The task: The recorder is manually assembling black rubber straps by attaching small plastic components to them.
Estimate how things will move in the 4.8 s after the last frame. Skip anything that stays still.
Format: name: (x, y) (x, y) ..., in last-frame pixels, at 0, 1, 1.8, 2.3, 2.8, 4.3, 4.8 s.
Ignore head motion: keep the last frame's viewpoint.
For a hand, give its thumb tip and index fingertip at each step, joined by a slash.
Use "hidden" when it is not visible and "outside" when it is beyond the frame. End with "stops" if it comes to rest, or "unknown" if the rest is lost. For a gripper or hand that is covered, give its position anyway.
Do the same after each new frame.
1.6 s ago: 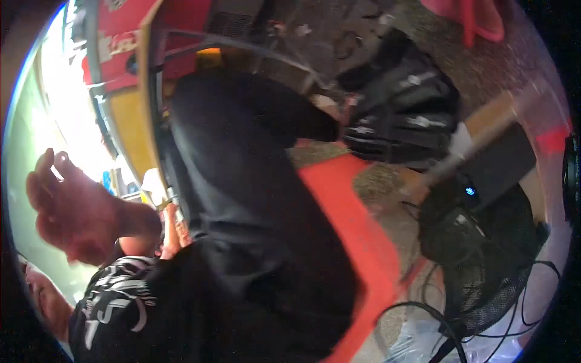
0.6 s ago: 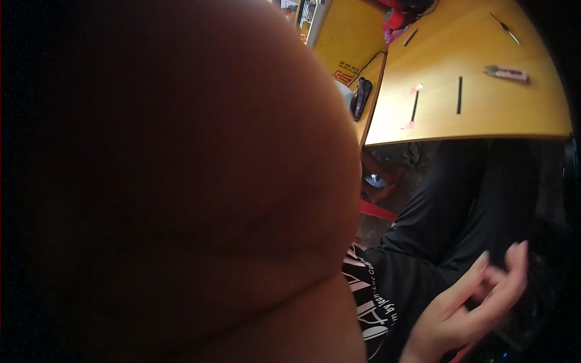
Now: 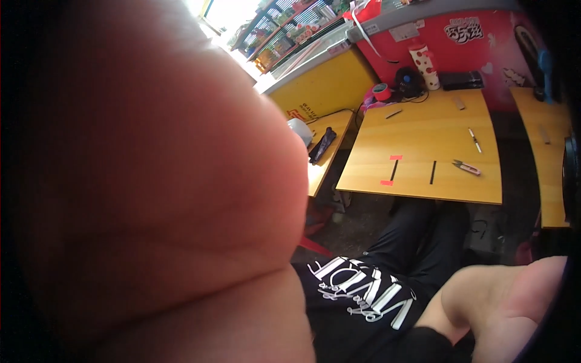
left hand: (117, 324)/(56, 234) (131, 237)/(94, 222) (196, 191)/(172, 161) (208, 186)/(186, 164) (244, 158)/(232, 138) (413, 95)/(404, 83) (412, 95)/(401, 83)

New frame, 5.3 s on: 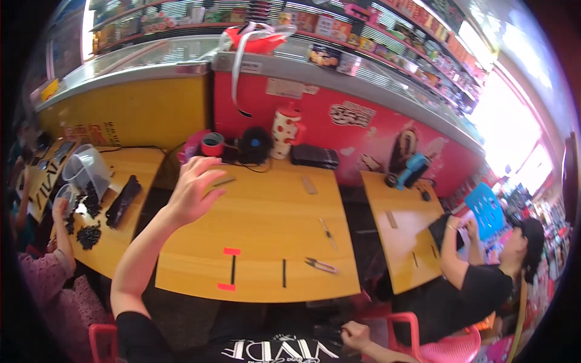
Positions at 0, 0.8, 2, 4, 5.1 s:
left hand: (222, 192)/(222, 174) (217, 323)/(214, 315) (250, 285)/(254, 275) (251, 286)/(256, 274) (246, 286)/(251, 275)
right hand: (345, 329)/(345, 328) (298, 341)/(296, 338) (306, 317)/(307, 312) stops

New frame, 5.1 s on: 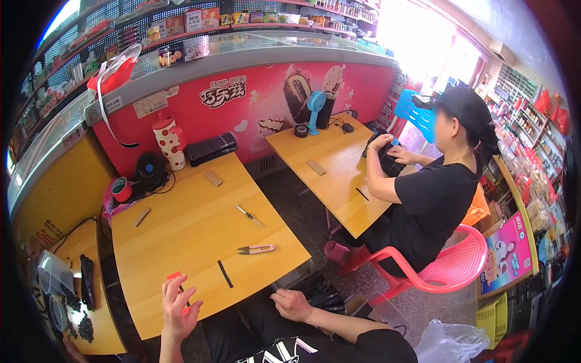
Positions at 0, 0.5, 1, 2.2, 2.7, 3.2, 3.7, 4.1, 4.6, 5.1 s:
thin metal awl tool: (250, 216) (250, 216) (250, 216) (250, 216) (250, 216) (250, 210) (247, 205) (230, 170) (223, 169) (221, 172)
right hand: (277, 303)/(274, 299) (277, 302)/(275, 299) (276, 302)/(275, 299) (278, 300)/(275, 297) (277, 295)/(273, 294) (255, 206)/(257, 200) (253, 207)/(250, 204) (232, 168)/(230, 166) (233, 169)/(232, 166) (240, 213)/(236, 213)

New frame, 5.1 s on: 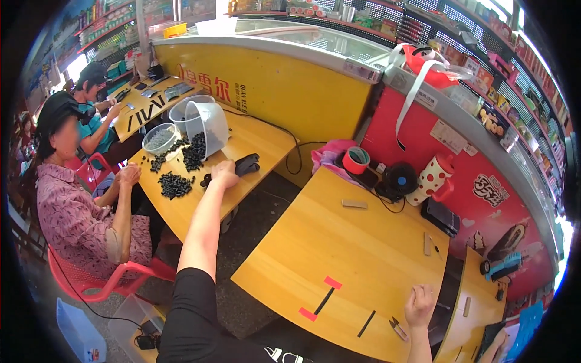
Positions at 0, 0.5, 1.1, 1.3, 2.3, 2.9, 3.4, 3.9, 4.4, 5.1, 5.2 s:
large bundle of black straps: (231, 171) (321, 271) (355, 338) (353, 342) (308, 308) (231, 199) (211, 186) (225, 203) stops
small stack of black straps: hidden hidden hidden hidden (317, 354) (367, 337) (356, 334) (353, 338) (355, 359) (383, 362) (393, 362)
left hand: (236, 178)/(231, 170) (327, 273)/(328, 264) (358, 343)/(360, 311) (352, 328)/(354, 323) (314, 263)/(324, 277) (251, 179)/(237, 175) (227, 184)/(217, 166) (247, 199)/(246, 181) outside/(349, 360) outside outside/(363, 361)
right hand: (416, 292)/(415, 290) (370, 283)/(366, 275) (365, 318)/(382, 305) (363, 324)/(375, 320) outside (410, 336)/(409, 335) (391, 329)/(389, 333) (381, 333)/(382, 332) (387, 353)/(384, 353) (412, 357)/(407, 354) outside/(417, 362)

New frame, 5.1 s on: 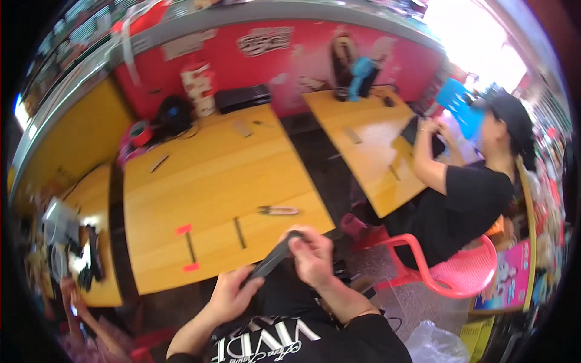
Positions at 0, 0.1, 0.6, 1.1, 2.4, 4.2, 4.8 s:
thin metal awl tool: (259, 123) (259, 123) (259, 123) (259, 123) (259, 123) (230, 259) (230, 262)
small stack of black straps: (271, 261) (274, 256) (253, 268) (249, 275) (218, 279) (227, 294) (226, 286)
left hand: (266, 284)/(259, 280) (263, 275)/(256, 272) (256, 282)/(257, 263) (240, 287)/(243, 275) (210, 240)/(215, 224) (214, 257)/(235, 250) (225, 261)/(236, 262)
right hand: (293, 238)/(287, 237) (298, 251)/(296, 242) (267, 246)/(269, 246) (261, 264)/(262, 253) (259, 206)/(256, 201) (249, 265)/(235, 255) (248, 266)/(240, 258)

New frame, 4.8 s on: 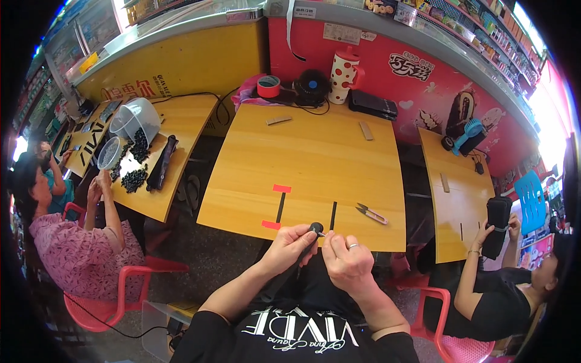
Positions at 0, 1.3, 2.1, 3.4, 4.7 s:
thin metal awl tool: (324, 235) (323, 238) (325, 243) (338, 230) (323, 232)
small stack of black straps: (300, 256) (290, 265) (299, 259) (304, 258) (297, 262)
left hand: (314, 233)/(321, 238) (305, 237)/(316, 237) (312, 244)/(316, 247) (309, 225)/(318, 230) (301, 230)/(307, 242)
right hand: (335, 246)/(333, 236) (329, 244)/(329, 242) (327, 249)/(327, 243) (317, 245)/(341, 236) (307, 237)/(332, 237)

